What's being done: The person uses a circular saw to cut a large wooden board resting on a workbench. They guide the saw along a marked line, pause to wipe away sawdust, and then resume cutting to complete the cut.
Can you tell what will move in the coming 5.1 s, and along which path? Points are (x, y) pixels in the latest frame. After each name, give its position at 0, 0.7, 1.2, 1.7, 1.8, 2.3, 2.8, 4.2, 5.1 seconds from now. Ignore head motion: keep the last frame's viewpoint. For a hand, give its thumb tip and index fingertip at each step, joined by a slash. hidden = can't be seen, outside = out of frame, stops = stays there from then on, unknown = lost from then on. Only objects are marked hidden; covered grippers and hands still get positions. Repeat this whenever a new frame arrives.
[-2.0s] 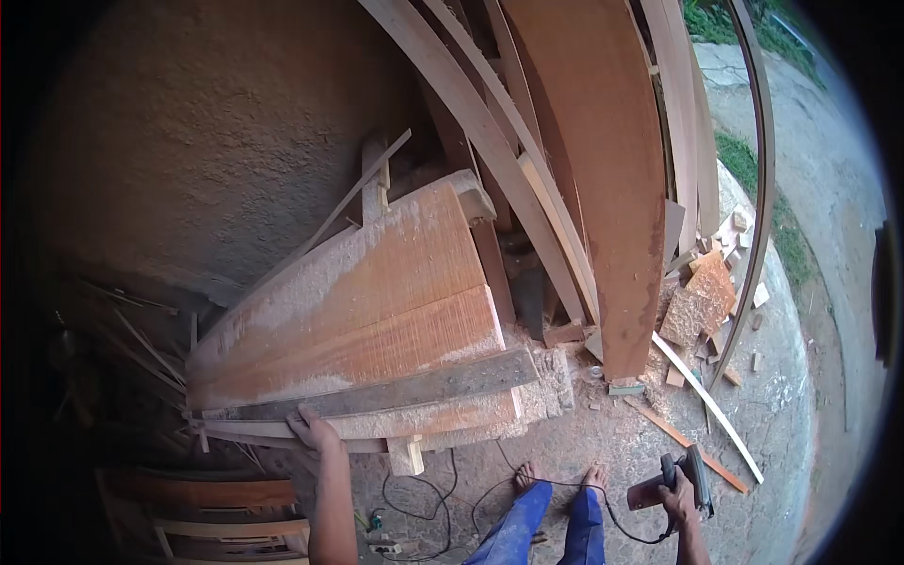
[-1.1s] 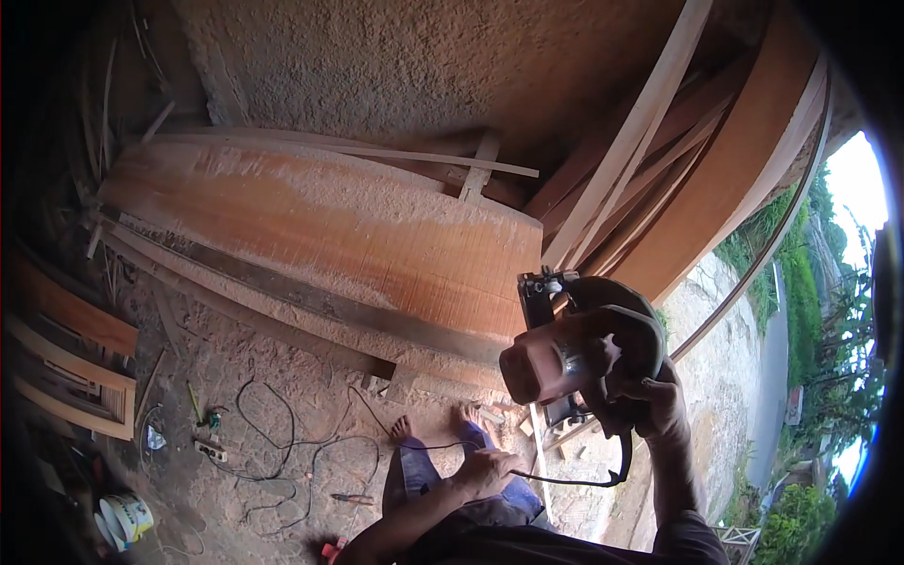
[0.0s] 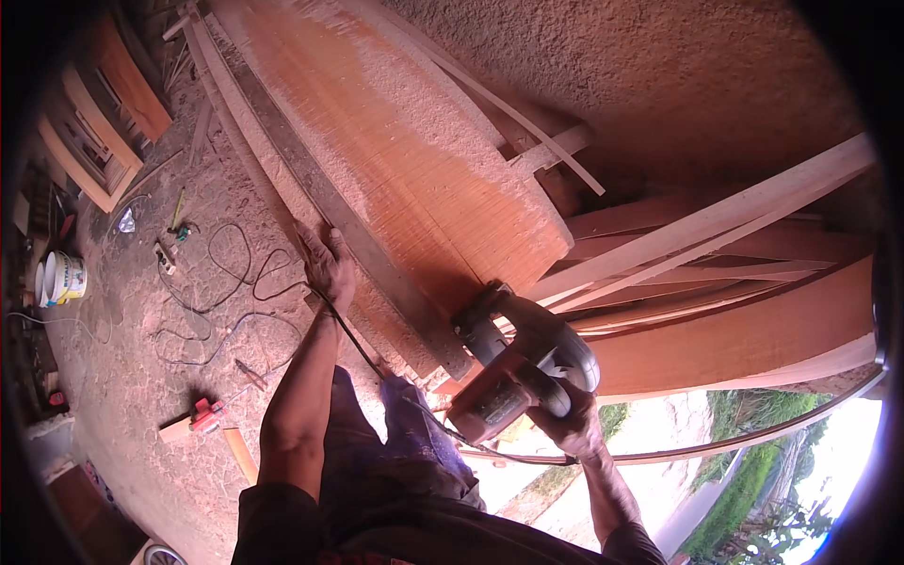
circular saw: (523, 364) (513, 362) (510, 361) (507, 358) (507, 358) (504, 353) (498, 343) (457, 290) (430, 262)
left hand: (335, 230)/(299, 224) (335, 230)/(301, 215) (336, 233)/(316, 211) (337, 232)/(317, 211) (337, 232)/(318, 210) (335, 233)/(316, 211) (337, 234)/(316, 211) (342, 239)/(324, 216) (336, 247)/(322, 219)
right hand: (530, 412)/(536, 384) (519, 425)/(522, 391) (519, 427)/(523, 391) (520, 422)/(525, 398) (519, 422)/(524, 398) (517, 416)/(521, 393) (510, 407)/(514, 383) (466, 348)/(461, 314) (435, 312)/(435, 283)

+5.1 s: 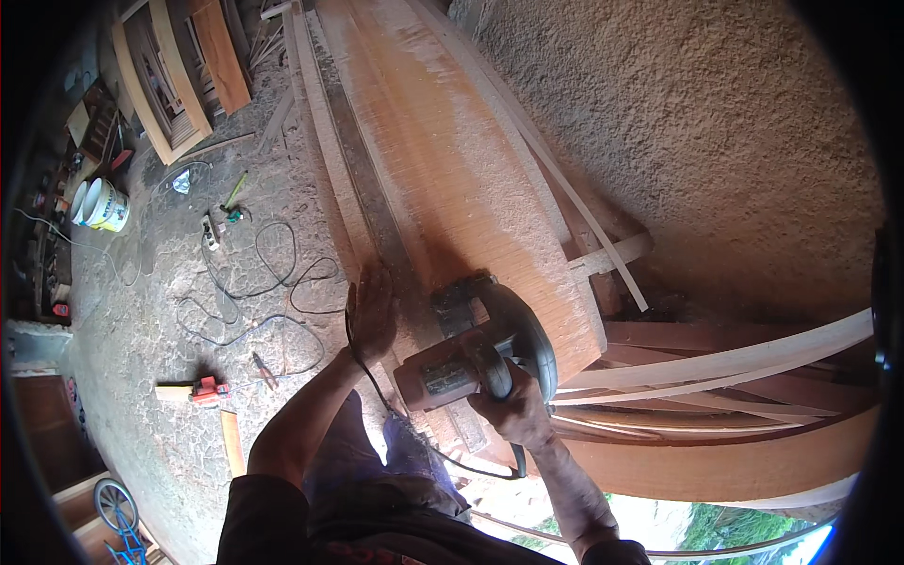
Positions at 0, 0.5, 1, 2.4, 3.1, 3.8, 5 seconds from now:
circular saw: (480, 350) (471, 329) (462, 301) (433, 245) (421, 215) (410, 193) (403, 173)
left hand: (392, 300)/(384, 269) (396, 302)/(385, 272) (399, 303)/(385, 272) (399, 303)/(398, 289) (402, 316)/(391, 286) (400, 319)/(390, 279) (347, 182)/(340, 139)
right hand: (473, 397)/(479, 369) (462, 374)/(469, 348) (452, 347)/(454, 314) (423, 272)/(423, 247) (410, 235)/(411, 215) (399, 211)/(400, 193) (389, 198)/(400, 178)

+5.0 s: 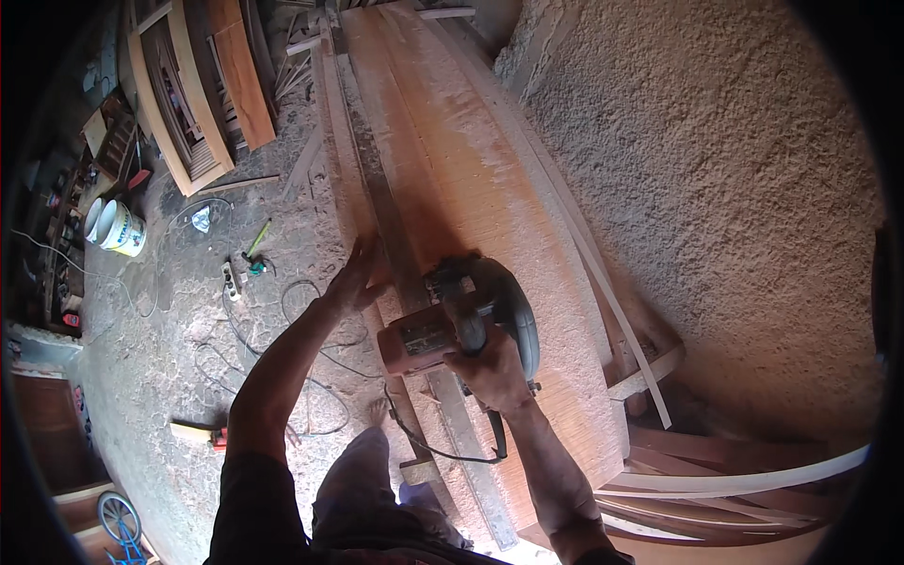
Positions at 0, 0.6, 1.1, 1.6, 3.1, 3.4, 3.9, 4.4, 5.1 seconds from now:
circular saw: (463, 322) (454, 291) (444, 266) (440, 244) (414, 178) (410, 172) (405, 158) (406, 151) (398, 139)
left hand: (389, 285)/(381, 237) (392, 291)/(382, 244) (386, 297)/(381, 252) (397, 288)/(394, 252) (395, 311)/(385, 259) (397, 312)/(386, 262) (390, 304)/(387, 265) (348, 219)/(350, 191) (357, 168)/(352, 143)
right hand: (450, 354)/(459, 325) (440, 324)/(451, 304) (428, 295)/(441, 275) (423, 271)/(433, 245) (399, 195)/(411, 186) (395, 192)/(409, 183) (390, 178)/(404, 169) (389, 171)/(402, 159) (382, 158)/(395, 150)

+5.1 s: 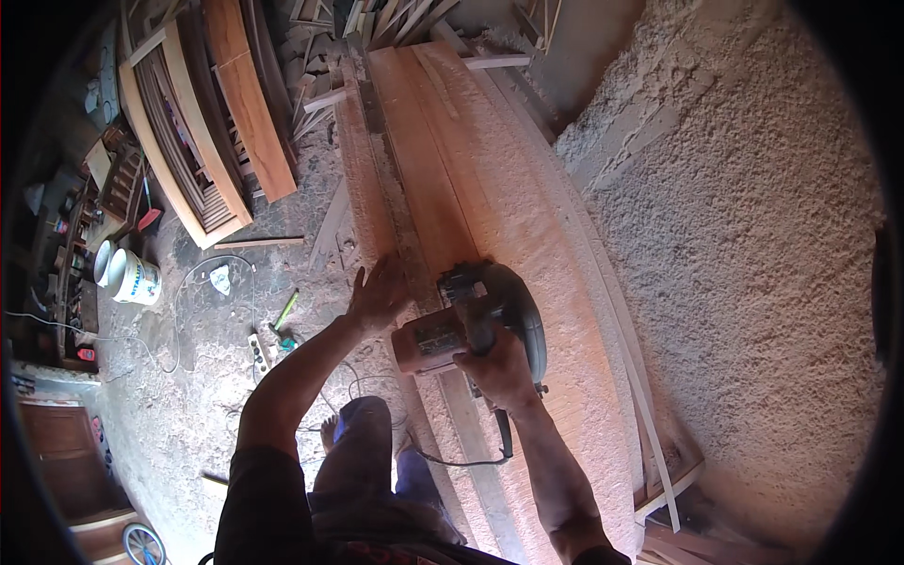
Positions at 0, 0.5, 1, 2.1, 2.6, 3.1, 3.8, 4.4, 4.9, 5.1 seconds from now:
circular saw: (473, 322) (464, 299) (463, 282) (442, 258) (447, 251) (442, 230) (430, 199) (423, 179) (417, 162) (419, 161)
left hand: (408, 300)/(399, 263) (397, 308)/(401, 267) (415, 322)/(414, 279) (355, 214)/(355, 207) (371, 218)/(367, 212) (384, 222)/(381, 213) (395, 237)/(397, 227) (390, 245)/(388, 236) stops
right hand: (458, 356)/(469, 331) (450, 330)/(463, 311) (446, 312)/(460, 296) (427, 294)/(442, 281) (434, 285)/(449, 266) (426, 262)/(442, 243) (419, 227)/(431, 216) (410, 202)/(424, 190) (405, 182)/(417, 172) (407, 183)/(420, 175)

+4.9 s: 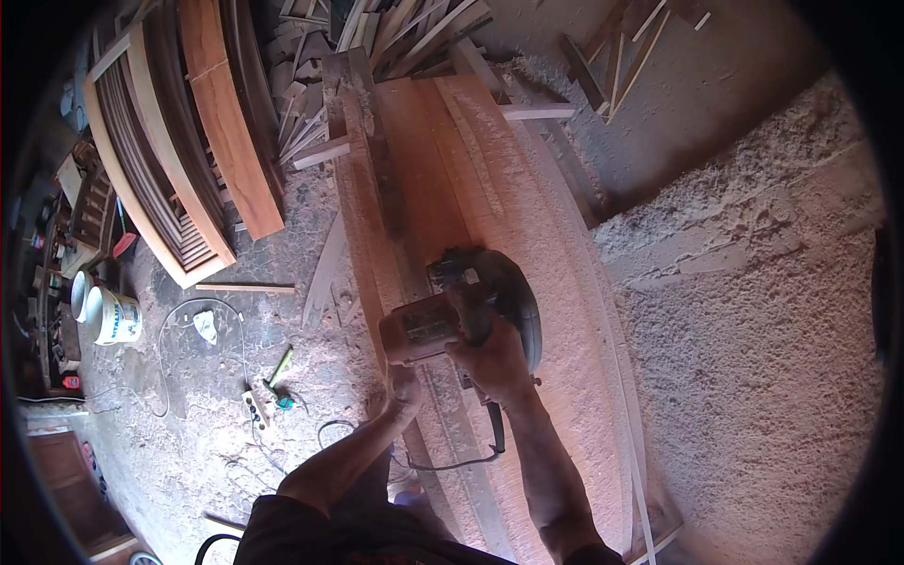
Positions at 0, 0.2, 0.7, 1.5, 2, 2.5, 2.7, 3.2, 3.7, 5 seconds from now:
circular saw: (465, 311) (466, 308) (465, 305) (448, 252) (438, 225) (430, 198) (428, 191) (423, 188) (423, 178) (412, 135)
left hand: (408, 361)/(402, 342) (407, 360)/(400, 341) (372, 252)/(368, 240) (399, 274)/(402, 260) (387, 288)/(386, 275) (386, 293)/(384, 280) (386, 292)/(384, 279) (353, 223)/(354, 214) (378, 224)/(401, 220) (364, 245)/(374, 238)
right hand: (452, 344)/(463, 321) (454, 345)/(466, 326) (453, 345)/(467, 330) (435, 288)/(448, 266) (427, 257)/(440, 241) (417, 225)/(429, 211) (415, 217)/(426, 202) (409, 218)/(424, 205) (412, 206)/(425, 197) (397, 151)/(408, 144)

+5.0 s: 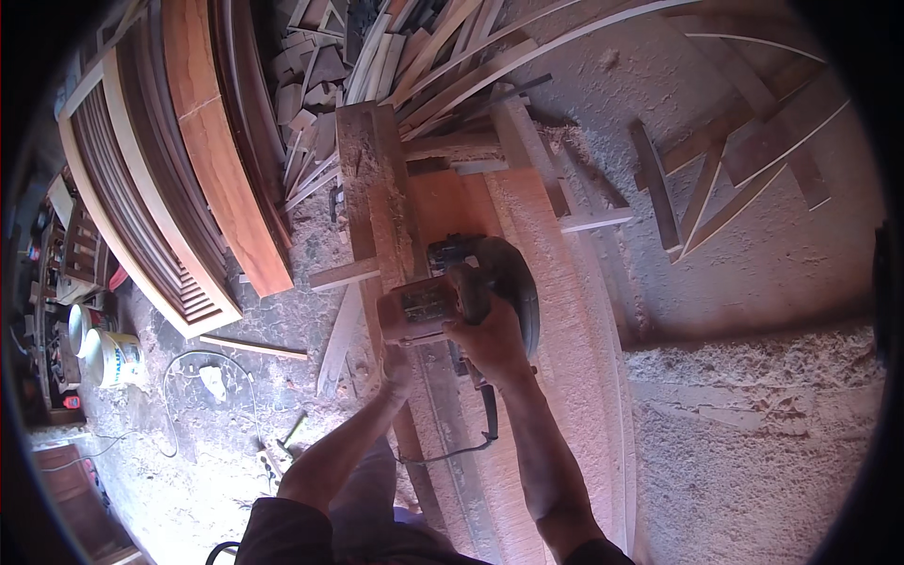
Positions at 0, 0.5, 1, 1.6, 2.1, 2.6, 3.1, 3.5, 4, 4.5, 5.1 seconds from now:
circular saw: (462, 292) (454, 268) (445, 243) (437, 218) (431, 199) (427, 174) (418, 155) (432, 150) (628, 445) outside outside
left hand: (384, 344)/(394, 331) (396, 341)/(402, 327) (400, 343)/(403, 326) (404, 347)/(402, 327) (406, 344)/(401, 322) (409, 338)/(397, 311) (412, 343)/(397, 316) (408, 335)/(396, 307) (384, 304)/(360, 276) (456, 548)/(484, 533) outside
right hand: (446, 323)/(455, 300) (442, 295)/(449, 270) (435, 263)/(439, 248) (425, 235)/(431, 223) (420, 213)/(427, 204) (412, 182)/(422, 177) (405, 154)/(411, 146) (424, 174)/(444, 155) (595, 506)/(625, 471) outside outside

